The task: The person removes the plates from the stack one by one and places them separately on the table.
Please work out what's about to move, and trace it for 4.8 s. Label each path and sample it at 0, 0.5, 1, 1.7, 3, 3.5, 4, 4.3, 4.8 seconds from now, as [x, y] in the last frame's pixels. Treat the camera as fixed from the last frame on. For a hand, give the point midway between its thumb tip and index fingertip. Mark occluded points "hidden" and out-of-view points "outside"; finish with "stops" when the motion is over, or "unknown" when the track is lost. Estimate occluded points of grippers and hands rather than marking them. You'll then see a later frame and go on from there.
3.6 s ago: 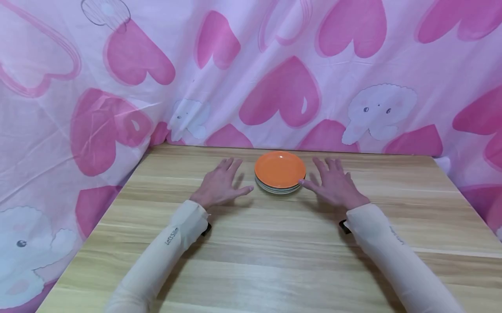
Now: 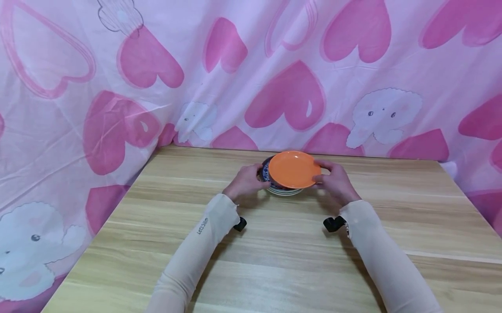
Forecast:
orange plate: [295, 170] [301, 168] [306, 167] [313, 167] [331, 167] [337, 170] stops
right hand: [316, 170] [323, 169] [329, 168] [335, 169] [355, 170] [360, 174] stops

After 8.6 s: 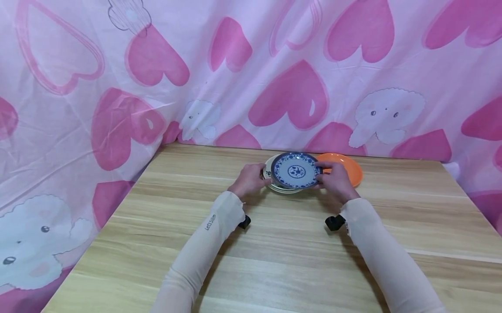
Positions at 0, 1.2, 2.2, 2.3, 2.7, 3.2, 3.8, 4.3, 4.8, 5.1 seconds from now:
blue patterned plate: [296, 171] [306, 176] [330, 199] [332, 202] [338, 205] [339, 215] [340, 214] [340, 215] [340, 215] [336, 217]
right hand: [318, 171] [331, 175] [355, 197] [356, 199] [362, 204] [364, 211] [365, 212] [367, 212] [365, 208] [365, 200]

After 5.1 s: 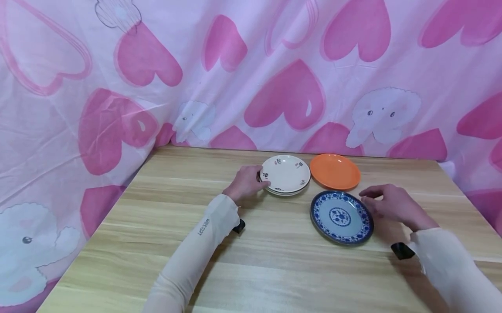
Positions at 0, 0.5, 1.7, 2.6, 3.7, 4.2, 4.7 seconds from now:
cream plate with small flowers: [285, 173] [285, 173] [285, 174] [292, 175] [291, 193] [291, 203] [288, 217]
right hand: [364, 201] [337, 183] [305, 177] [314, 175] [312, 186] [311, 193] [305, 203]

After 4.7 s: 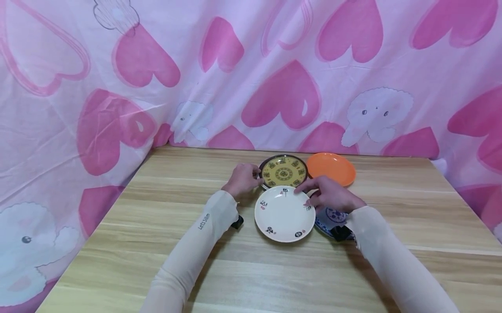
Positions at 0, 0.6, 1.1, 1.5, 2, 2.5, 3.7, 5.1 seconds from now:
cream plate with small flowers: [285, 214] [279, 223] stops
yellow plate with dark rim: [283, 173] [283, 173] [283, 173] [283, 173] [283, 173] [283, 173] [273, 174] [243, 174]
left hand: [263, 177] [263, 177] [263, 177] [263, 177] [264, 178] [264, 177] [254, 172] [220, 174]
right hand: [302, 201] [294, 209] [294, 211] [293, 208] [299, 184] [306, 172] [301, 174] [301, 177]

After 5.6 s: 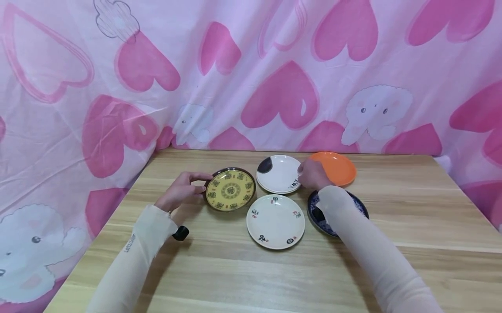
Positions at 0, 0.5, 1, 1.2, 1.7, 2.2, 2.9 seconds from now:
yellow plate with dark rim: [231, 190] [225, 201] [221, 208] [220, 210] stops
left hand: [208, 186] [204, 192] [203, 197] [202, 197] [205, 196] [208, 184] [241, 172]

